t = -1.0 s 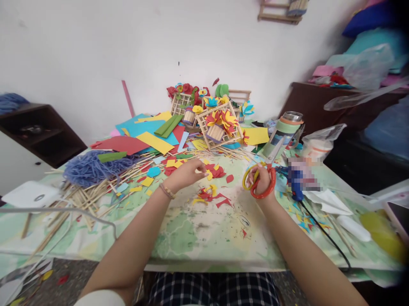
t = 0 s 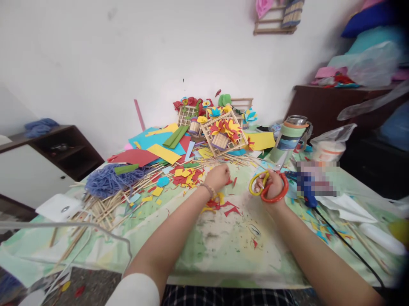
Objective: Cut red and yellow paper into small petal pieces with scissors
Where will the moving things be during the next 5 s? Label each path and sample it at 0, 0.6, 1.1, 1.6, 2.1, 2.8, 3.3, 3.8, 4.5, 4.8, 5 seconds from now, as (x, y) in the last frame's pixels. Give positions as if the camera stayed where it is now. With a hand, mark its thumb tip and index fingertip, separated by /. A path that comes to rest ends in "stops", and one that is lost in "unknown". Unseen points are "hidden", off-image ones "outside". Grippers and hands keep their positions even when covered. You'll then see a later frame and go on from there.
scissors with red and yellow handles: (266, 178) (259, 177) (259, 176) (259, 176) (257, 176) (255, 176) (257, 175) (259, 175) (258, 175) stops
bunch of red and yellow paper petals: (222, 178) (222, 178) (222, 178) (222, 178) (222, 178) (222, 178) (225, 178) (224, 177) (212, 164) (222, 165) (216, 160)
left hand: (226, 173)/(228, 175) (216, 166)/(214, 164) (205, 173)/(208, 166) (205, 168)/(204, 168) (206, 179)/(210, 177) (218, 173)/(218, 170) (222, 184)/(221, 176) (220, 183)/(221, 175) (215, 167)/(209, 166) (226, 167)/(220, 168) (223, 161)/(216, 164)

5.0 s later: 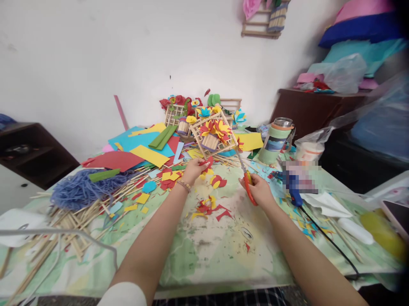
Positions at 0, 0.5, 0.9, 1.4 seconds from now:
scissors with red and yellow handles: (246, 178) (227, 216) (222, 215) (214, 221)
bunch of red and yellow paper petals: (206, 162) (195, 156) (199, 157) (206, 165)
left hand: (213, 163)/(206, 166) (203, 156)/(196, 158) (207, 159)/(200, 161) (215, 168)/(208, 169)
right hand: (236, 177)/(245, 183) (232, 221)/(232, 217) (231, 223)/(228, 216) (221, 230)/(217, 220)

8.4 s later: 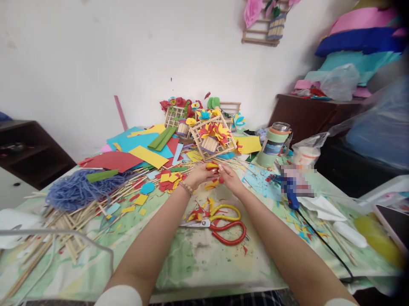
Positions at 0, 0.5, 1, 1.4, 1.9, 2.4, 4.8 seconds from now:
bunch of red and yellow paper petals: (212, 167) (199, 160) (213, 171) (213, 172) (214, 174) (214, 173) (199, 164)
left hand: (220, 171)/(218, 169) (203, 162)/(200, 163) (218, 179)/(216, 175) (222, 183)/(218, 178) (216, 189)/(217, 182) (221, 183)/(218, 177) (203, 161)/(198, 164)
right hand: (217, 166)/(213, 167) (219, 179)/(222, 177) (216, 173)/(218, 168) (218, 170)/(220, 172) (212, 179)/(211, 171) (214, 178)/(213, 176) unknown

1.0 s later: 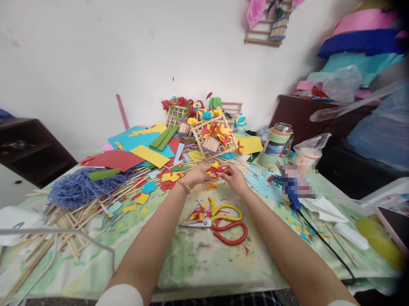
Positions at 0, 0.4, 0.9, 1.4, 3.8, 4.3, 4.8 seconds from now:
bunch of red and yellow paper petals: (214, 171) (214, 172) (215, 174) (216, 173) (200, 164) (201, 165) (204, 168)
left hand: (219, 179)/(217, 175) (223, 183)/(220, 178) (218, 189)/(219, 182) (223, 183)/(220, 177) (205, 161)/(199, 164) (206, 162)/(201, 166) (212, 166)/(208, 170)
right hand: (217, 173)/(219, 168) (219, 170)/(221, 172) (213, 178)/(212, 171) (215, 178)/(214, 176) unknown

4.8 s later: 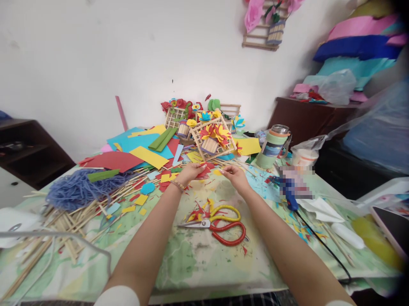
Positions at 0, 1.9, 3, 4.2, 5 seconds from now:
bunch of red and yellow paper petals: (203, 169) (189, 159) (206, 173) (217, 170) (217, 170)
left hand: (211, 167)/(207, 171) (187, 153)/(192, 153) unknown
right hand: (219, 169)/(222, 173) (201, 181)/(202, 176) (201, 177)/(198, 168) (278, 189)/(277, 192) (290, 203)/(291, 196)

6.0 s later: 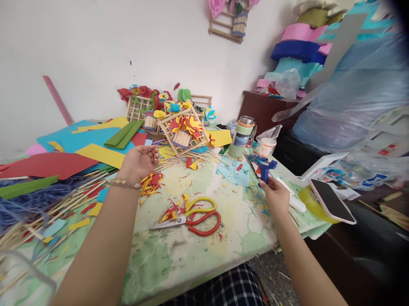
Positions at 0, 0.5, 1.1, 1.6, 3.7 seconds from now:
blue hot glue gun: (263, 167) (253, 175) stops
left hand: (153, 150)/(153, 145) (149, 149)/(148, 145) (119, 129)/(122, 126) (177, 175)/(181, 176) (183, 176)/(186, 167)
right hand: (260, 180)/(263, 177) (256, 187)/(257, 185) (257, 184)/(266, 177) (197, 200)/(188, 196) unknown

